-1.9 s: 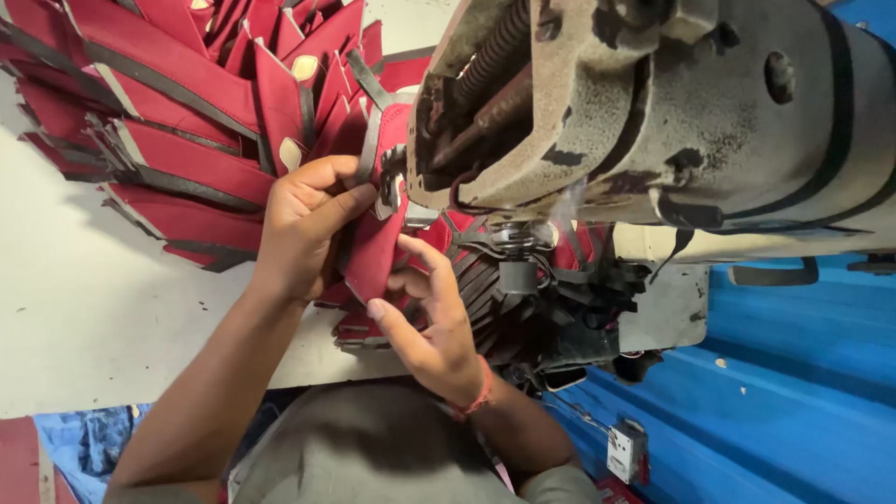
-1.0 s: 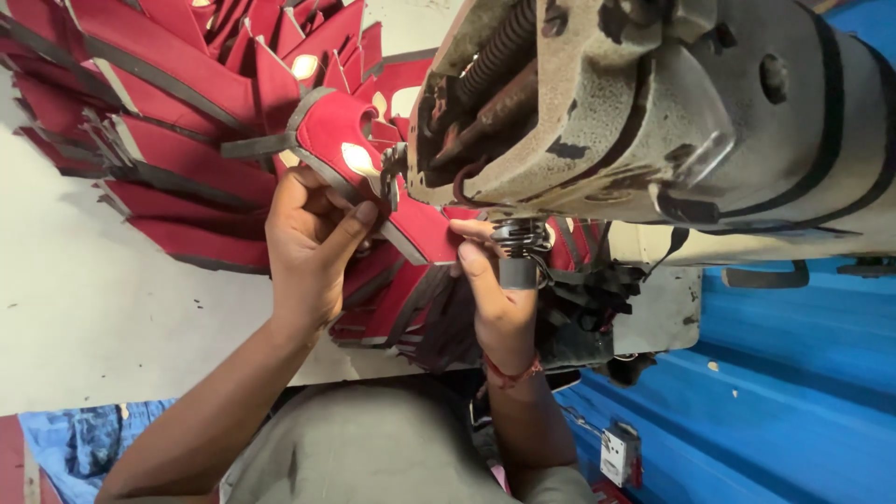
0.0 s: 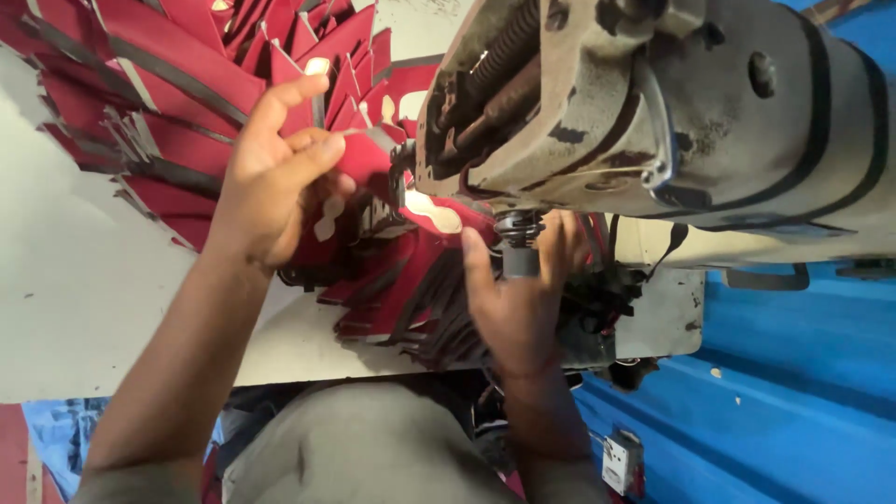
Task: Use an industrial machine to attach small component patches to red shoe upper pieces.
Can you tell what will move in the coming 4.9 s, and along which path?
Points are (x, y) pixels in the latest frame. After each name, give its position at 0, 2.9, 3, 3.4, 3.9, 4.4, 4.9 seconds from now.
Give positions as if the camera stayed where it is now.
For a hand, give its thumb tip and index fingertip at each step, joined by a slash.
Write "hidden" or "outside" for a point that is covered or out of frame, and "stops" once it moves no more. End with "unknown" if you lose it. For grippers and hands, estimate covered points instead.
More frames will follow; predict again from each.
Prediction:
red shoe upper with cream patches: (392, 189) (352, 167) (324, 184) stops
red shoe upper with cream patches: hidden (426, 257) (426, 257) (442, 256) (399, 284) (389, 245) (374, 234)
left hand: (330, 144)/(312, 81) (353, 163)/(360, 133) (359, 211)/(342, 210) (430, 302)/(415, 261) (374, 258)/(360, 238) (375, 251)/(379, 214) (363, 232)/(378, 201)

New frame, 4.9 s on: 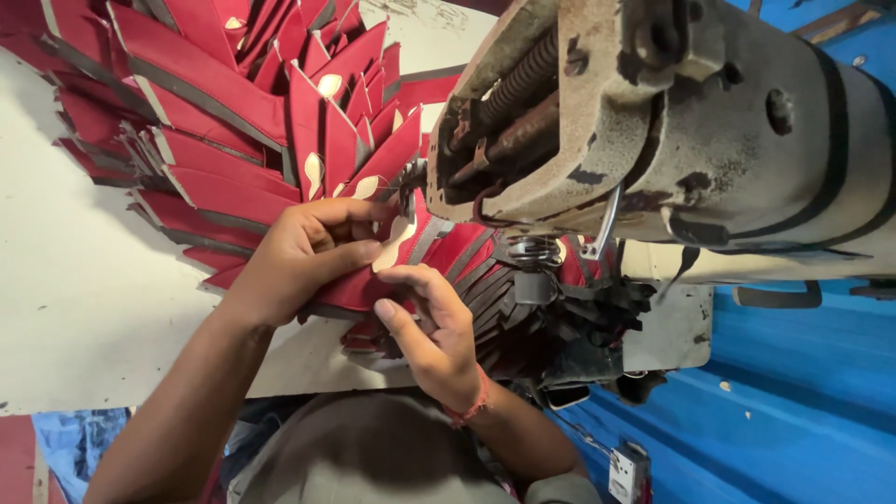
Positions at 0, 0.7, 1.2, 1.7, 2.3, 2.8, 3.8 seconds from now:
red shoe upper with cream patches: (384, 249) (379, 240) (402, 222) (402, 231) (391, 221) (399, 215) (403, 206)
left hand: (373, 249)/(389, 215) (371, 243)/(386, 207) (408, 245)/(389, 215) (389, 225)/(400, 182) (384, 199)/(401, 172) (386, 210)/(371, 180) (365, 197)/(356, 154)
right hand: (384, 310)/(381, 277) (387, 304)/(389, 272) (460, 269)/(454, 241) (433, 282)/(436, 246) (419, 277)/(425, 235) (368, 339)/(366, 291) (410, 314)/(406, 292)

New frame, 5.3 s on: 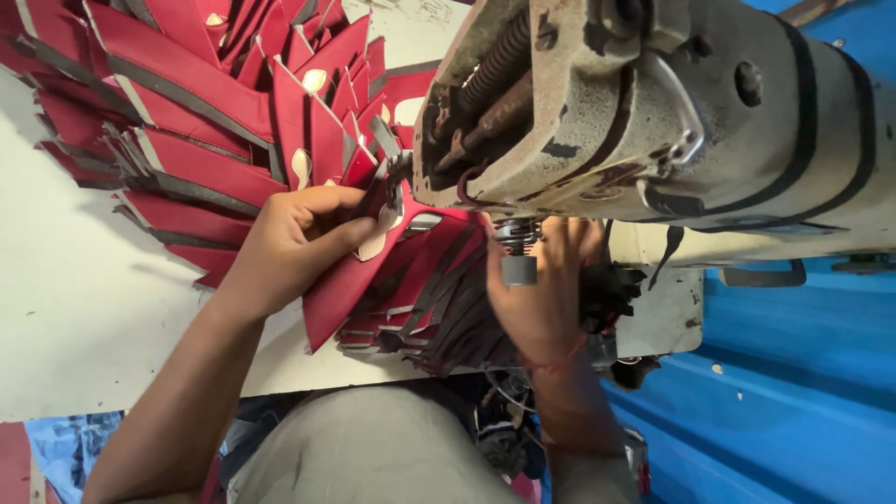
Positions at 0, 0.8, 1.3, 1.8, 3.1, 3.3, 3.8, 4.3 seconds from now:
red shoe upper with cream patches: (385, 227) (390, 215) (394, 207) (389, 212) (380, 191) (382, 185) (384, 191) (385, 239)
left hand: (368, 227)/(380, 213) (378, 238)/(373, 225) (386, 222)/(381, 209) (374, 200)/(388, 186) (363, 207)/(348, 196) (383, 250)/(352, 225) (316, 168)/(308, 140) (375, 239)/(379, 183)
right hand: (495, 239)/(494, 217) (408, 319)/(418, 261) (417, 301)/(426, 250) (361, 314)/(399, 247) (450, 261)/(445, 226) (443, 265)/(440, 227) (447, 284)/(466, 245) (387, 384)/(381, 313)

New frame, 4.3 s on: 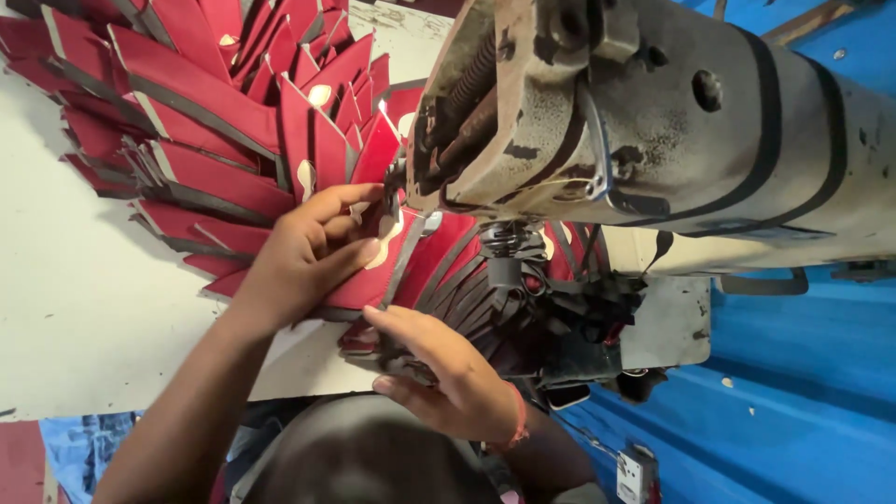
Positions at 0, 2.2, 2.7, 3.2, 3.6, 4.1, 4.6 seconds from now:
red shoe upper with cream patches: (381, 245) (312, 213) stops
red shoe upper with cream patches: hidden (425, 272) (431, 270) (462, 321) (390, 297) (382, 259) (367, 246)
left hand: (371, 245)/(376, 191) (402, 300)/(393, 294) (448, 302)/(427, 247) (411, 391)/(427, 361) (353, 264)/(351, 257) (374, 269)/(379, 223) (359, 252)/(376, 213)
right hand: (379, 386)/(373, 316) (843, 313)/outside (506, 318)/(526, 301) (470, 369)/(504, 322) (439, 326)/(436, 304) (391, 325)/(396, 284) (364, 312)/(376, 269)

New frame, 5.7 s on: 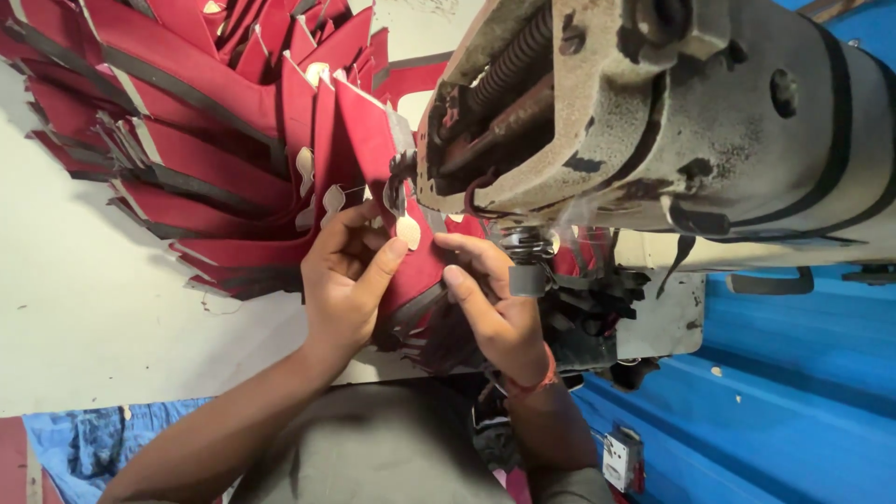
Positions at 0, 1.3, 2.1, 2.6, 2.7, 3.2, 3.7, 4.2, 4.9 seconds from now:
red shoe upper with cream patches: (395, 217) (395, 211) (393, 208) (387, 202) (387, 224) (384, 233) (391, 219) stops
left hand: (398, 245)/(384, 210) (374, 213)/(369, 182) (375, 205)/(358, 175) (305, 142)/(339, 125) (276, 140)/(336, 190) (363, 230)/(377, 219) (381, 241)/(377, 233) (393, 235)/(382, 228) (376, 203)/(384, 190)
right hand: (450, 274)/(441, 240) (406, 308)/(422, 287) (376, 327)/(385, 277) (421, 321)/(421, 278) (508, 283)/(519, 255) (501, 240)/(530, 230) (391, 325)/(414, 265) (422, 306)/(430, 248) (393, 310)/(421, 236)

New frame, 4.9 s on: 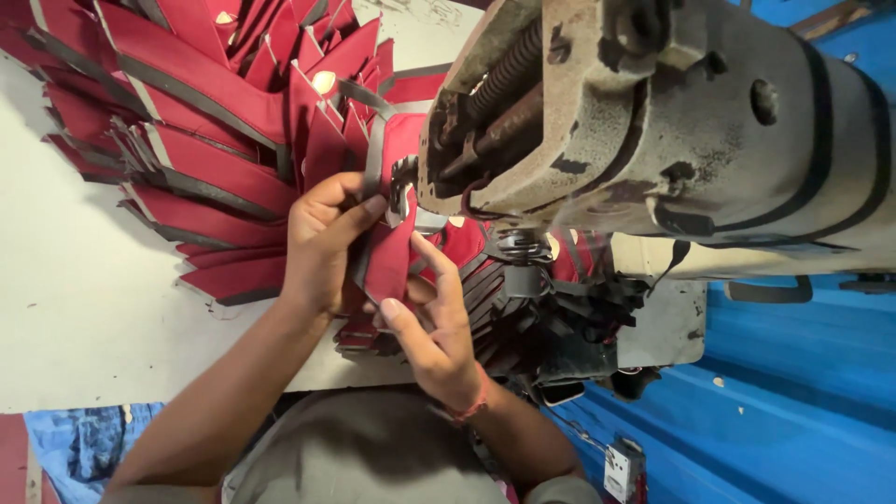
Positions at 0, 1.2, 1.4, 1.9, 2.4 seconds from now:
red shoe upper with cream patches: (395, 210) (388, 189) (388, 189) (400, 204) (396, 224)
left hand: (378, 201)/(386, 189) (371, 199)/(354, 184) (372, 198)/(355, 182) (390, 251)/(353, 201) (362, 206)/(354, 159)
right hand: (394, 305)/(422, 234) (461, 241)/(450, 214) (464, 240)/(453, 213) (427, 283)/(432, 244) (415, 310)/(417, 261)

